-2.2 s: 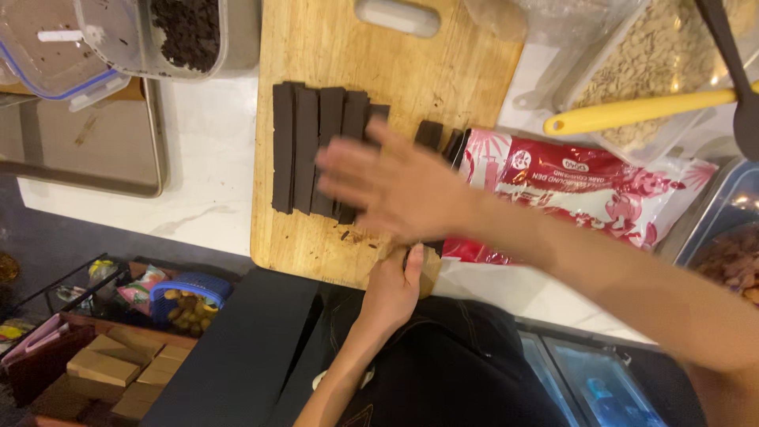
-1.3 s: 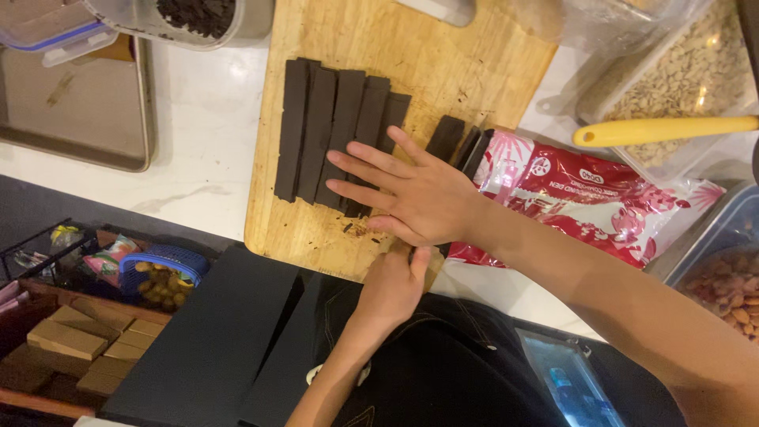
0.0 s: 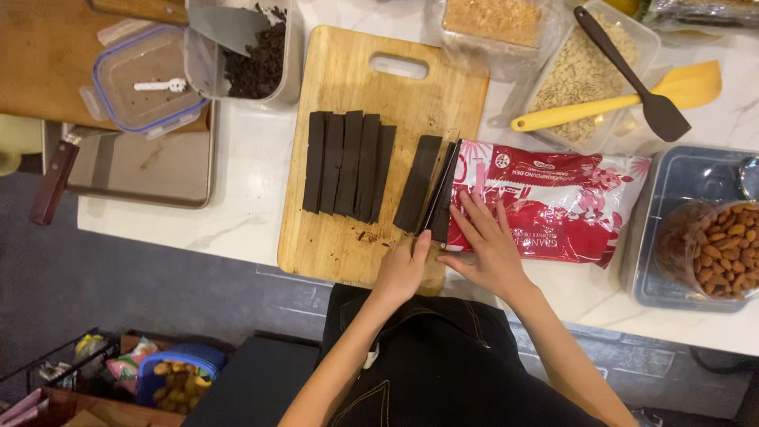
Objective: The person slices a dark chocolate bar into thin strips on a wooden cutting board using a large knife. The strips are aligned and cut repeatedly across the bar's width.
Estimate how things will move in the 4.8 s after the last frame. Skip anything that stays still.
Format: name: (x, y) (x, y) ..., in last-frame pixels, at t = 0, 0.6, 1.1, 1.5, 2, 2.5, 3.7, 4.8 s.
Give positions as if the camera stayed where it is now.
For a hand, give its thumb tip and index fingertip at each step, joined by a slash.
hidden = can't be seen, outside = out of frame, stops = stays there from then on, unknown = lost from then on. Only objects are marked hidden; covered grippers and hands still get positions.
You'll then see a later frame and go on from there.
large knife with wooden handle: (432, 202) (437, 202) (427, 199) (416, 195) (429, 197) (426, 194) (428, 199) (418, 199)
dark chocolate bar: (444, 204) (444, 204) (444, 204) (444, 204) (437, 191) (437, 189) (442, 194) (428, 197)
right hand: (441, 258)/(454, 206) (447, 261)/(449, 213) (486, 204)/(491, 177) (528, 243)/(530, 248) (494, 234)/(493, 224) (484, 232)/(483, 225) (482, 240)/(490, 231) (494, 241)/(483, 236)

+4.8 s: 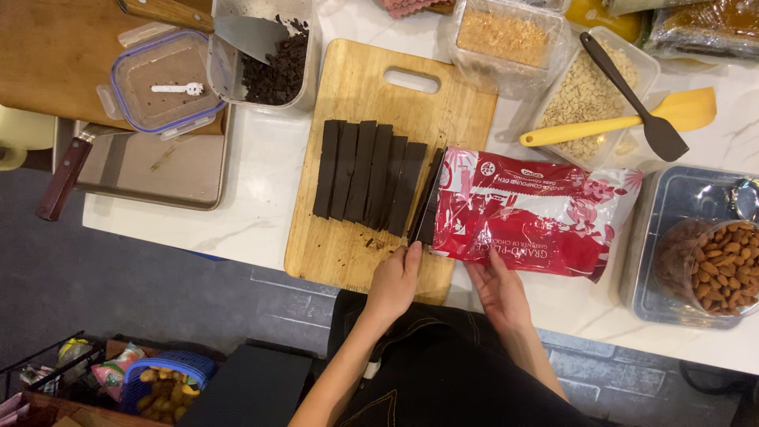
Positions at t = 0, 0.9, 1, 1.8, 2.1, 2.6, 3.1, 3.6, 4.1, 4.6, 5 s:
left hand: (417, 244)/(414, 263) (418, 240)/(415, 258) (416, 239)/(413, 258) (419, 232)/(413, 252) (420, 233)/(415, 252) (419, 234)/(415, 254) (420, 234)/(414, 248) (420, 239)/(412, 248) (420, 241)/(408, 249) (407, 233)/(409, 259) (388, 229)/(395, 266)
right hand: (495, 252)/(484, 247) (408, 141)/(399, 95) (383, 151)/(367, 108) (383, 161)/(361, 129) (384, 162)/(364, 130) (380, 163)/(361, 133) (372, 223)/(345, 184) (375, 224)/(346, 194) (375, 225)/(345, 198) (427, 199)/(418, 169) (476, 218)/(477, 199)

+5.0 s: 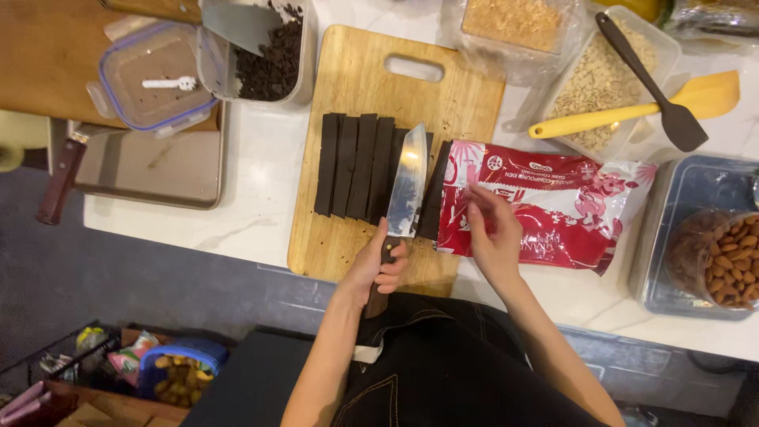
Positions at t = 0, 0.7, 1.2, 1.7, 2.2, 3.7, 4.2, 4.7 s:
large knife with wooden handle: (404, 202) (389, 204) (371, 208) (370, 208) (392, 213) (408, 192) (399, 186) (396, 190)
dark chocolate strip: (396, 195) (396, 195) (396, 195) (396, 195) hidden hidden (409, 206) (408, 204)
left hand: (382, 220)/(390, 257) (366, 221)/(366, 264) (353, 235)/(367, 271) (351, 237)/(365, 273) (366, 227)/(373, 269) (427, 243)/(387, 228) (413, 233)/(385, 230) (409, 235)/(385, 233)
right hand: (472, 208)/(473, 188) (462, 165)/(447, 148) (411, 148)/(408, 114) (420, 149)/(415, 110) (444, 136)/(422, 131) (427, 161)/(420, 134) (422, 185)/(419, 131) (423, 168)/(421, 120)

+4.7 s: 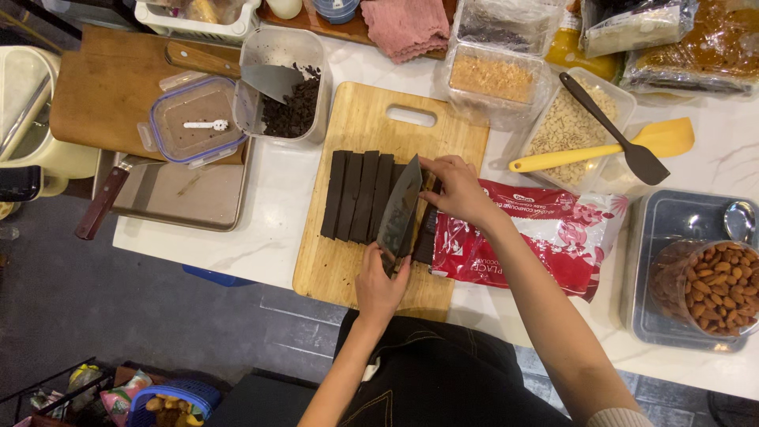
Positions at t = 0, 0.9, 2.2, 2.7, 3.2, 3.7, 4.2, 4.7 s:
large knife with wooden handle: (398, 217) (395, 211) (353, 217) (363, 225) (320, 250) (319, 256) (323, 255) (329, 254)
dark chocolate strip: (409, 230) (410, 216) stops
left hand: (410, 258)/(388, 256) (409, 258)/(387, 254) (385, 254)/(369, 249) (387, 262)/(372, 266) (352, 282)/(340, 298) (346, 288)/(335, 303) (346, 291)/(334, 303) (350, 289)/(341, 300)
right hand: (422, 199)/(420, 158) (423, 189)/(424, 170) (403, 175)/(401, 160) (402, 203)/(428, 174) (383, 228)/(411, 195) (376, 252)/(395, 219) (397, 263)/(407, 231) (380, 273)/(409, 228)

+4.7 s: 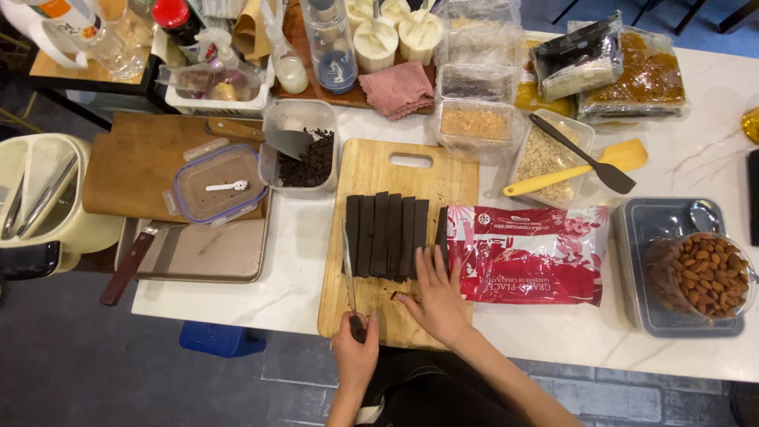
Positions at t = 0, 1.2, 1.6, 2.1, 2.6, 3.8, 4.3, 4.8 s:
large knife with wooden handle: (350, 282) (426, 258) (421, 253) (433, 260) (439, 267) (445, 262) (448, 260) (448, 267)
red and white chocolate wrapper: (525, 255) (525, 253) (534, 257) (553, 258) (548, 254) (562, 266) stops
dark chocolate bar: (442, 235) (443, 243) (446, 245) (460, 246) (460, 250) (468, 268) stops
left hand: (373, 315)/(365, 327) (429, 278)/(426, 292) (423, 275)/(424, 302) (434, 288)/(429, 298) (439, 297)/(436, 310) (451, 293)/(446, 315) stops
right hand: (400, 296)/(422, 250) (493, 277)/(490, 270) (511, 282)/(513, 272) (508, 279)/(498, 273) (499, 278)/(497, 271) (417, 217)/(400, 185) (430, 181)/(408, 160) (420, 216)/(404, 182)

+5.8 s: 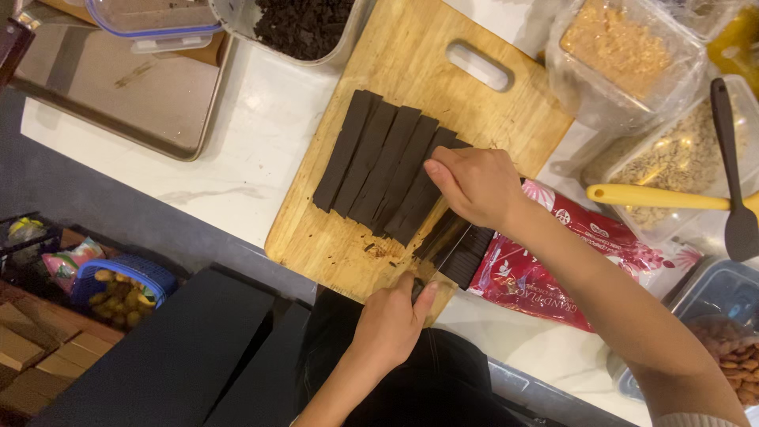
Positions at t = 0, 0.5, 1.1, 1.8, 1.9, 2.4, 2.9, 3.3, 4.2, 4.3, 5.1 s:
large knife with wooden handle: (448, 243) (444, 240) (443, 239) (442, 239) (443, 237) (441, 236) (446, 241) (449, 244) (456, 278) (459, 297) (407, 318)
left hand: (435, 285)/(412, 287) (433, 284)/(411, 289) (434, 282)/(414, 292) (435, 280)/(414, 291) (435, 281)/(413, 295) (437, 279)/(415, 294) (436, 278)/(416, 286) (437, 278)/(415, 285) (416, 326)/(402, 329) (405, 334)/(392, 358) (355, 345)/(360, 388)
right hand: (429, 163)/(446, 175) (427, 159)/(443, 169) (428, 158)/(446, 172) (430, 156)/(444, 169) (431, 160)/(441, 163) (427, 159)/(423, 112) (427, 166)/(421, 120) (435, 159)/(429, 112) (571, 286)/(586, 253) (557, 281)/(559, 235) (523, 245)/(513, 216)

